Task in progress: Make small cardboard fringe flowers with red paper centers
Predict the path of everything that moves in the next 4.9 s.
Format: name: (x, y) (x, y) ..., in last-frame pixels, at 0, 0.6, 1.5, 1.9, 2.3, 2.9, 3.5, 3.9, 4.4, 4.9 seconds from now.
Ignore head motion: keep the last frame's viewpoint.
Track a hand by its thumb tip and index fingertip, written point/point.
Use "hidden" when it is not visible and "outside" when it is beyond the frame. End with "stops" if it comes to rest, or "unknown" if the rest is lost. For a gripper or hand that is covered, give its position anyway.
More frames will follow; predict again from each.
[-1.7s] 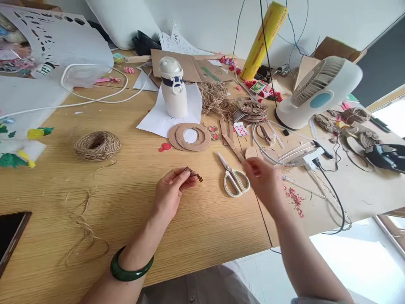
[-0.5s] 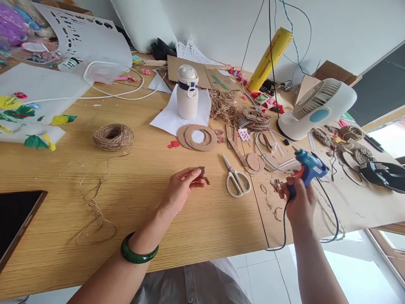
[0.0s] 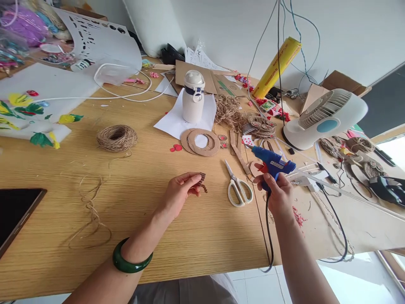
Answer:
small corrugated cardboard fringe strip: (202, 182) (202, 176) (199, 172) (198, 172) (200, 175) (199, 174) (200, 176) (199, 175) (198, 173) (201, 176)
blue hot glue gun: (273, 163) (245, 172) (238, 181) stops
left hand: (203, 176)/(203, 177) (202, 173)/(205, 174) (200, 170)/(200, 169) (199, 171)/(198, 169) (200, 172)/(199, 171) (199, 172)/(199, 170) (200, 173)/(199, 170) (199, 171)/(198, 169) (197, 170)/(197, 168) (200, 173)/(199, 171)
right hand: (266, 173)/(264, 174) (240, 185)/(232, 181) (233, 194)/(224, 191) (233, 195)/(225, 192) (231, 196)/(227, 194) (232, 195)/(228, 198) stops

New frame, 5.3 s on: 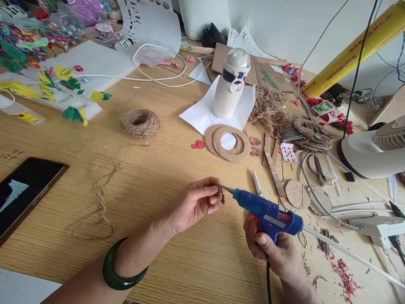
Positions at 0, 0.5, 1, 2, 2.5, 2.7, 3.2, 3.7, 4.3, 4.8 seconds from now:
small corrugated cardboard fringe strip: (221, 193) (217, 186) (216, 184) (223, 198) (218, 189) (221, 194) (229, 203) (230, 205) (229, 209) (231, 210)
blue hot glue gun: (270, 215) (269, 217) (326, 198) (310, 214) stops
left hand: (221, 188)/(221, 184) (216, 181)/(216, 178) (216, 184)/(214, 178) (221, 196)/(220, 189) (216, 187)/(216, 183) (218, 189)/(216, 186) (224, 196)/(223, 198) (225, 197)/(223, 201) (227, 199)/(224, 204) (230, 203)/(226, 207)
right hand: (257, 234)/(252, 237) (259, 240)/(252, 239) (325, 204)/(304, 202) (257, 225)/(250, 214) (219, 199)/(222, 190) (230, 198)/(229, 195) (246, 200)/(237, 199) (243, 200)/(236, 198) (239, 202)/(235, 202) (239, 202)/(236, 201)

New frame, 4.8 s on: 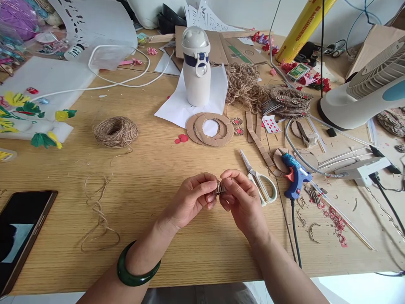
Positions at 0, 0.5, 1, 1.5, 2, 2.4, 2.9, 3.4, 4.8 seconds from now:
small corrugated cardboard fringe strip: (220, 188) (220, 189) (220, 190) (221, 190) (221, 189) (220, 187) (220, 184) (219, 182) (217, 180)
left hand: (217, 182)/(216, 187) (217, 182)/(219, 187) (218, 183)/(218, 189) (218, 185)/(218, 190) (220, 183)/(220, 188) (219, 182)/(218, 186) (217, 178)/(217, 181) (217, 178)/(216, 179) (215, 174)/(217, 180)
right hand: (225, 179)/(223, 179) (226, 178)/(224, 177) (226, 179)/(223, 176) (226, 179)/(222, 176) (226, 177)/(220, 176) (226, 176)/(220, 173) (225, 175)/(219, 170) (224, 175)/(221, 168) (215, 179)/(219, 171)

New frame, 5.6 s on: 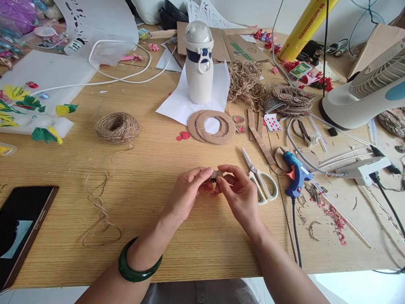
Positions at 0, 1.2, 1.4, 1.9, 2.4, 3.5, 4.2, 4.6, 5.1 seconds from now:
small corrugated cardboard fringe strip: (216, 177) (209, 170) (202, 167) (198, 165) (199, 166) (211, 180) (212, 177) (216, 179) (213, 177)
left hand: (214, 168)/(216, 181) (208, 165)/(208, 170) (200, 161)/(201, 166) (195, 159)/(196, 163) (198, 161)/(199, 163) (213, 171)/(215, 177) (209, 167)/(218, 173) (216, 175)/(216, 175) (211, 169)/(213, 173)
right hand: (217, 176)/(219, 169) (228, 166)/(223, 165) (225, 167)/(218, 166) (232, 165)/(223, 169) (216, 202)/(213, 208) (213, 174)/(213, 174) (218, 172)/(219, 176) (217, 171)/(220, 177) (212, 177)/(215, 178)

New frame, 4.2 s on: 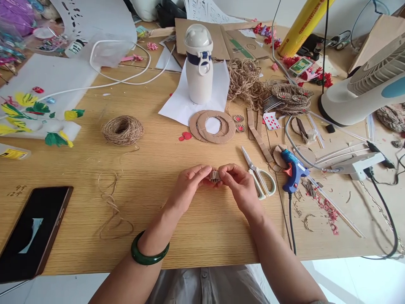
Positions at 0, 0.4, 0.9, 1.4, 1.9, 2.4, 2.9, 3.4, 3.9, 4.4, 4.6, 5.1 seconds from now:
left hand: (212, 167)/(220, 172) (218, 174)/(218, 174) (213, 169)/(215, 172) (214, 171)/(216, 170) (212, 169)/(217, 170) (216, 174)/(217, 174) (216, 173)/(222, 179) (218, 176)/(219, 176) (213, 172)/(214, 173) (214, 171)/(214, 172) (215, 172)/(216, 169) (219, 174)/(223, 166)

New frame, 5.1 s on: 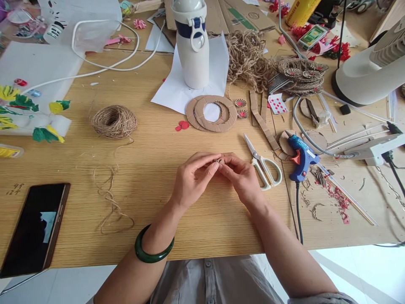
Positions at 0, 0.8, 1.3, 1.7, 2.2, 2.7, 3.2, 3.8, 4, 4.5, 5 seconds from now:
small corrugated cardboard fringe strip: (220, 162) (217, 165) (218, 167) (215, 164) (215, 166) (214, 166) (220, 174) (222, 168) (221, 168) (219, 170) (216, 164)
left hand: (219, 165)/(224, 155) (218, 163)/(218, 162) (217, 164)/(216, 163) (215, 161)/(211, 160) (216, 161)/(211, 161) (217, 164)/(208, 149) (222, 172)/(210, 140) (220, 166)/(221, 165) (220, 165)/(220, 165) (221, 167)/(222, 164) (214, 160)/(215, 162)

